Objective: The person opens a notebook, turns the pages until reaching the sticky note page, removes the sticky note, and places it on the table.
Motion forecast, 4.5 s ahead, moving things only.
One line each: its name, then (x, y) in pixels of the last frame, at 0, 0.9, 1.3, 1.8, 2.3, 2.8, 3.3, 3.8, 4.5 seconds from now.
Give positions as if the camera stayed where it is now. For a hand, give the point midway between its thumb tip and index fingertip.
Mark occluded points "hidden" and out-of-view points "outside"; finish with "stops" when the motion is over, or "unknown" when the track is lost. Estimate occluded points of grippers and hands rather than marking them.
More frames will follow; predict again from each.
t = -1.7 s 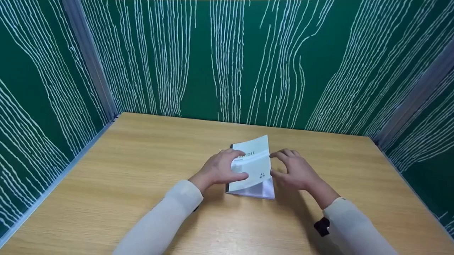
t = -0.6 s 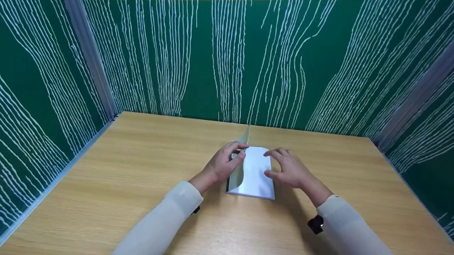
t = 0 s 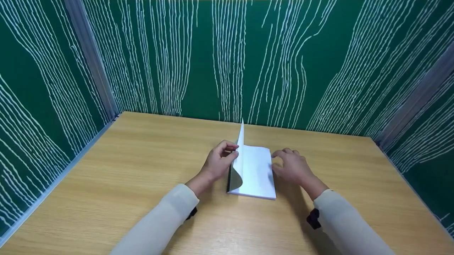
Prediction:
left hand: (247, 148) (242, 146) (238, 145) (233, 144) (233, 139) stops
right hand: (281, 160) (276, 150) (276, 150) (275, 151) (274, 152) (272, 149) (267, 146) (267, 142) (248, 150)

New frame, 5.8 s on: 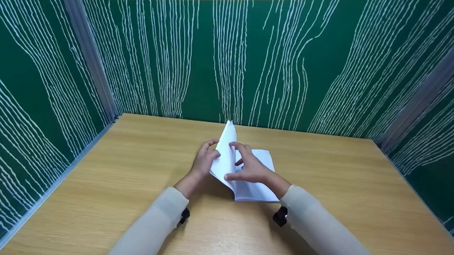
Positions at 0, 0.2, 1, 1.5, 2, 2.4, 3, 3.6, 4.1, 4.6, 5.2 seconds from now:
right hand: (236, 158) (234, 158) (242, 157) (266, 155) (278, 154) (278, 155) (278, 154) (276, 155) (278, 155) (275, 148) (265, 147)

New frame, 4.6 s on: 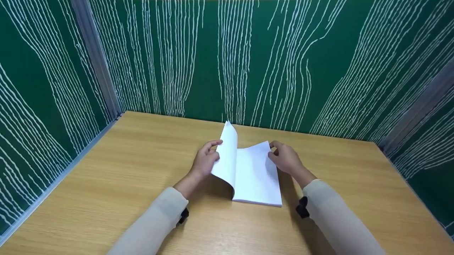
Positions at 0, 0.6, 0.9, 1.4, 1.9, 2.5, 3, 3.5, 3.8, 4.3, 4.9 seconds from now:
right hand: (277, 149) (268, 148) (261, 151) (250, 154) (242, 156) (257, 153) (269, 158) (273, 159) stops

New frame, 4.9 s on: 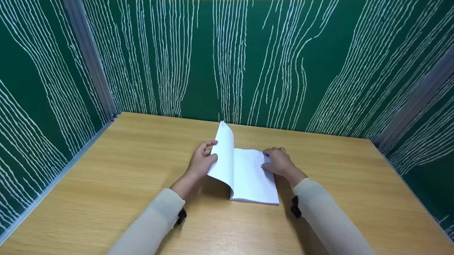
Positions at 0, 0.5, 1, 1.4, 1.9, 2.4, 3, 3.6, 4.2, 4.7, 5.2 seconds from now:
right hand: (271, 157) (271, 159) (270, 159) (276, 150) (275, 150) (269, 148) (257, 157) (251, 157) (242, 158) (238, 156) (235, 156)

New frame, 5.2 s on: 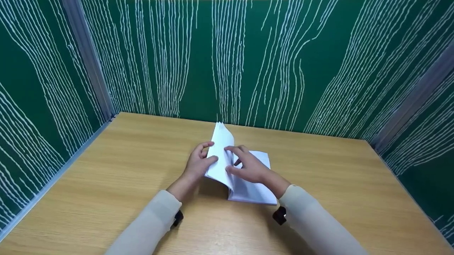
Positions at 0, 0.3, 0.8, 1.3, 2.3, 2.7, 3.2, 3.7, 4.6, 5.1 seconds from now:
right hand: (234, 157) (233, 157) (237, 155) (255, 156) (272, 158) (272, 157) (272, 153) (275, 151) (272, 148) (265, 149)

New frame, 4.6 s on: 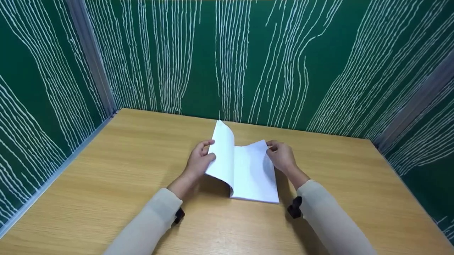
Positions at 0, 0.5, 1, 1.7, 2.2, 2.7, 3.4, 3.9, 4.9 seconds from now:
right hand: (275, 146) (268, 147) (259, 152) (257, 152) (251, 152) (245, 153) (236, 159) (254, 153) (273, 155)

